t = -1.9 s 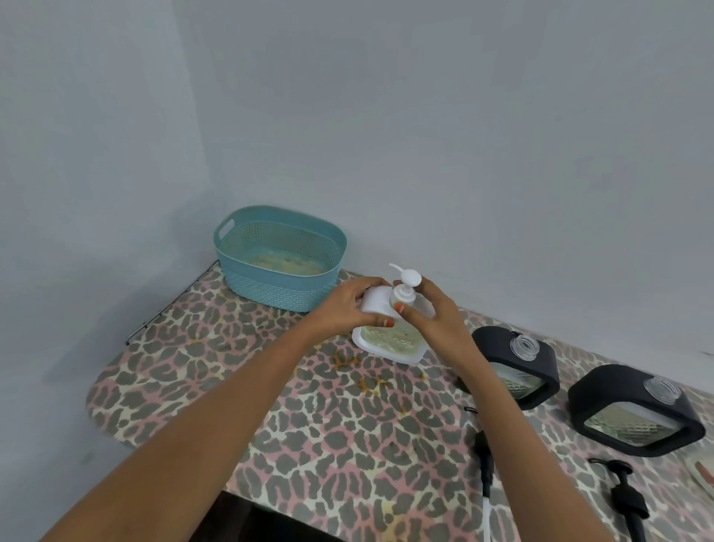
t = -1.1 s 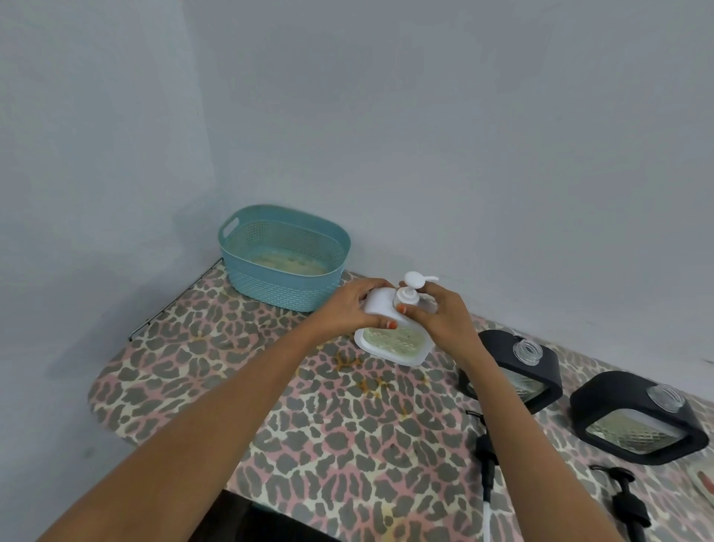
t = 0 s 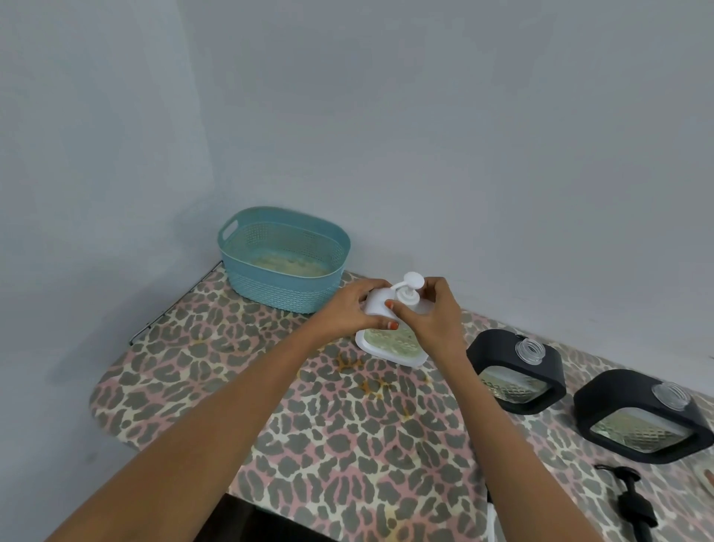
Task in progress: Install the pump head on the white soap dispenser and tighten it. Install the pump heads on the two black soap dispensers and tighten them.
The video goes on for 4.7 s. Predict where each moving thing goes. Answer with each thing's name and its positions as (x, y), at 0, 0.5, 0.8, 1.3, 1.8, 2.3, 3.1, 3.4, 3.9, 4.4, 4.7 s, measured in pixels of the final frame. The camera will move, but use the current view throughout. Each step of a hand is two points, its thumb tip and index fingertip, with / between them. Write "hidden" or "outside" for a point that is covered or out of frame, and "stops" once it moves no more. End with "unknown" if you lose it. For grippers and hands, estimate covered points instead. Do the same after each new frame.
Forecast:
black pump head: (490, 496) (490, 496) (490, 496) (490, 496) (490, 496) (490, 496) (618, 526) (675, 534) outside outside outside
left hand: (398, 323)/(392, 286) (398, 323)/(392, 285) (398, 322)/(390, 284) (398, 320)/(392, 283) (398, 323)/(391, 285) (498, 367)/(494, 322) (509, 365)/(501, 327) (510, 367)/(502, 327) (511, 367)/(505, 326) (512, 367)/(508, 328) (515, 368)/(515, 329)
right hand: (388, 301)/(414, 286) (400, 303)/(402, 288) (393, 300)/(411, 288) (396, 303)/(411, 286) (446, 327)/(452, 306) (520, 396)/(524, 385) (472, 430)/(503, 460) (492, 417)/(511, 432) (603, 278)/(629, 272) (540, 324)/(556, 312) (522, 345)/(533, 330)

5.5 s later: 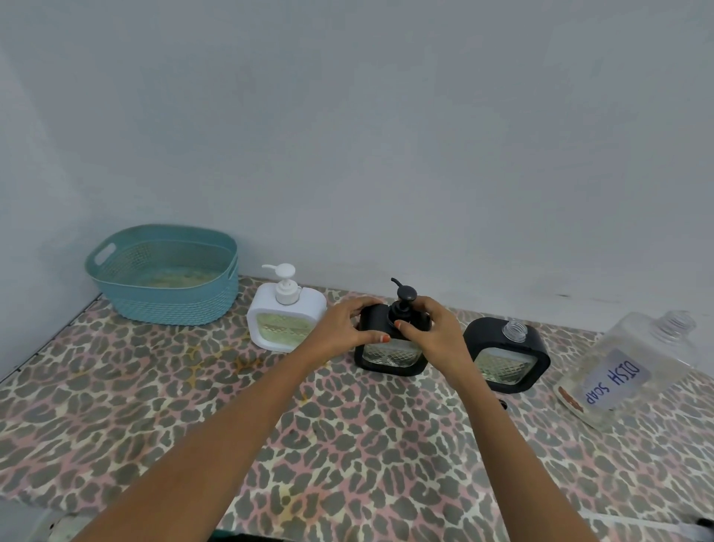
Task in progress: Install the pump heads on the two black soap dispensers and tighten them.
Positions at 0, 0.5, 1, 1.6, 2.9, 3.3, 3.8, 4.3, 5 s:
black pump head: (503, 405) (503, 405) (503, 405) (503, 405) (503, 405) (503, 405) (503, 405) (503, 405) (498, 433)
left hand: (391, 335)/(386, 301) (389, 335)/(385, 300) (387, 336)/(382, 300) (389, 336)/(383, 300) (390, 335)/(382, 300) (391, 334)/(382, 299) (382, 334)/(380, 303) (421, 348)/(424, 328) (498, 348)/(481, 311)
right hand: (396, 321)/(398, 303) (391, 320)/(395, 297) (383, 316)/(401, 292) (382, 315)/(407, 306) (391, 314)/(397, 305) (386, 311)/(400, 305) (413, 325)/(418, 308) (477, 367)/(480, 357) (490, 416)/(504, 409)

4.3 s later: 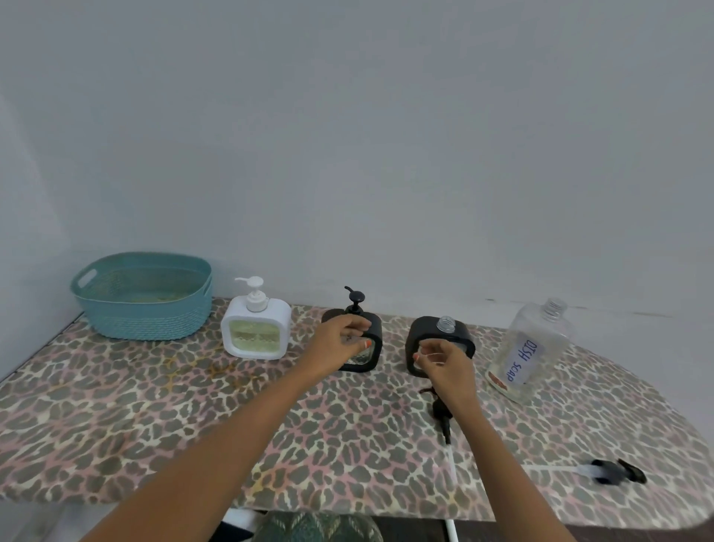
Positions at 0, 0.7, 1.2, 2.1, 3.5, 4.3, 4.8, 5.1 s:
black pump head: (441, 411) (440, 410) (450, 399) (461, 288) (451, 311) stops
left hand: (369, 338)/(371, 322) (434, 339)/(421, 312) (435, 338)/(423, 315) stops
right hand: (416, 352)/(419, 345) (433, 398)/(445, 393) (439, 388)/(447, 391) (457, 290)/(464, 282) (436, 322)/(448, 313) (431, 322)/(450, 309) (436, 322)/(448, 313) (436, 323)/(444, 308)

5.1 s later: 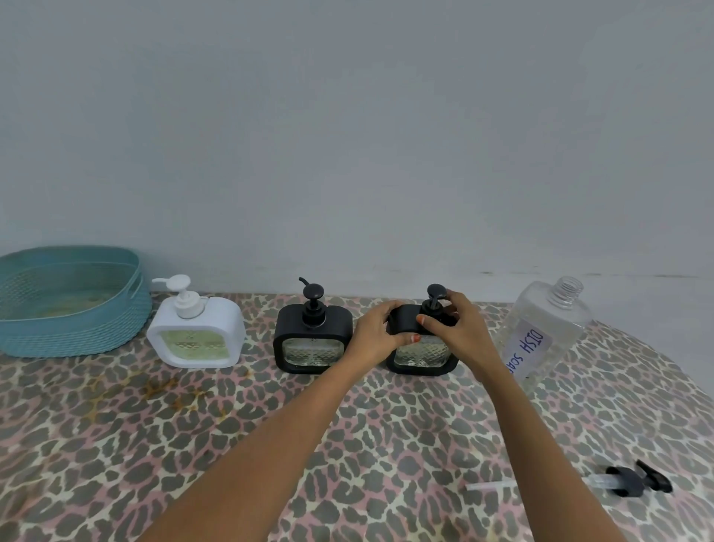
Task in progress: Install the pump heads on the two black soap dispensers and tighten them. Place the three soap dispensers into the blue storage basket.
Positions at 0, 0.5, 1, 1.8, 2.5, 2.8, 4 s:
white soap dispenser: (196, 334) (196, 334) (196, 334) (196, 334) (197, 335) (204, 333) outside
white pump head: (183, 293) (183, 293) (183, 293) (183, 293) (190, 292) (199, 292) outside
left hand: (420, 334)/(407, 302) (419, 333)/(410, 303) (418, 333)/(409, 304) (311, 360)/(307, 320) (172, 337)/(151, 293) (184, 337)/(179, 296) outside
right hand: (419, 312)/(429, 293) (418, 313)/(432, 302) (418, 309)/(435, 300) (322, 340)/(337, 322) (207, 337)/(234, 295) (210, 333)/(228, 295) (2, 241)/(12, 207)

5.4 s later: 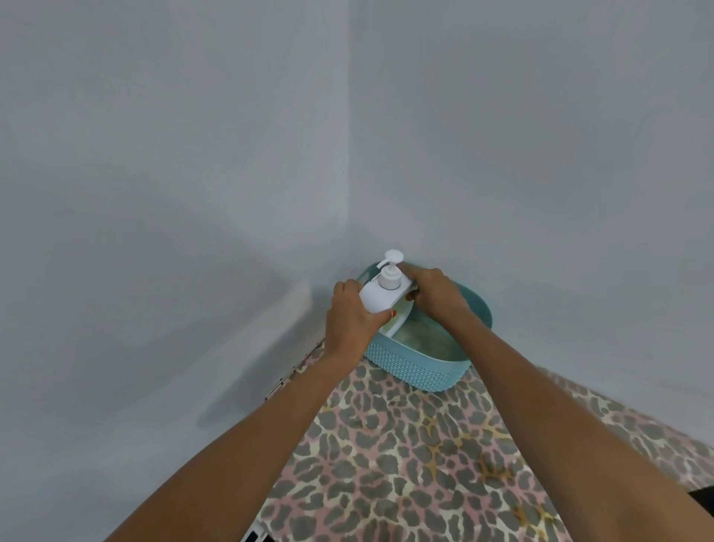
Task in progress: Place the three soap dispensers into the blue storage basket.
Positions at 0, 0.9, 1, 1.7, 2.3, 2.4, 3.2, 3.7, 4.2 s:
black soap dispenser: (703, 500) (703, 500) (703, 500) (704, 509) (691, 508) (689, 509) (520, 332) (439, 286) (422, 313)
black pump head: outside outside outside outside outside outside (582, 272) (452, 227) (428, 282)
left hand: (395, 307)/(365, 288) (489, 395)/(463, 348) (539, 433)/(506, 372) outside outside outside (527, 354)/(512, 296) (434, 292)/(414, 259) (422, 329)/(390, 309)
right hand: (414, 290)/(394, 268) (528, 381)/(522, 358) (568, 418)/(561, 389) outside outside outside (575, 366)/(581, 301) (467, 288)/(459, 246) (446, 319)/(422, 277)

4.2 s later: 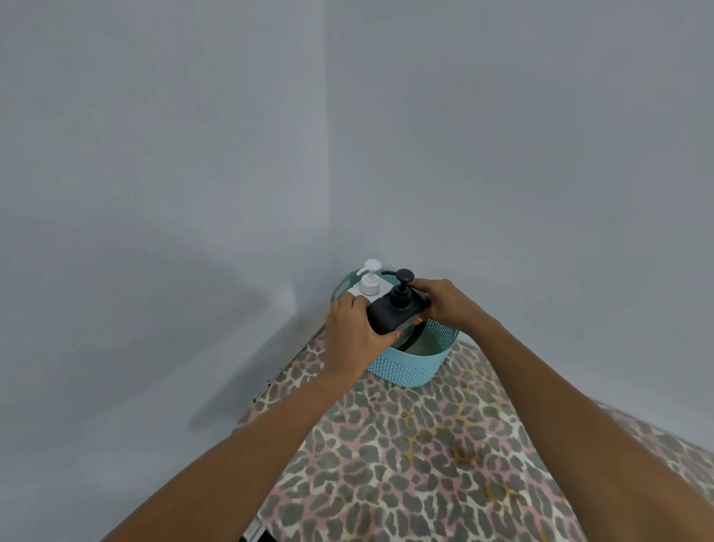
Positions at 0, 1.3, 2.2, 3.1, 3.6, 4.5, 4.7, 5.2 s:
black soap dispenser: outside outside outside outside outside (460, 295) (442, 291) (430, 307)
black pump head: outside outside outside outside outside (486, 240) (463, 239) (443, 273)
left hand: (398, 329)/(368, 312) (404, 335)/(380, 307) outside/(701, 466) outside outside (455, 298)/(439, 262) (443, 293)/(416, 257) (445, 320)/(409, 291)
right hand: (420, 320)/(398, 282) (433, 320)/(432, 305) outside outside outside (487, 306)/(482, 260) (471, 295)/(460, 247) (458, 304)/(438, 282)

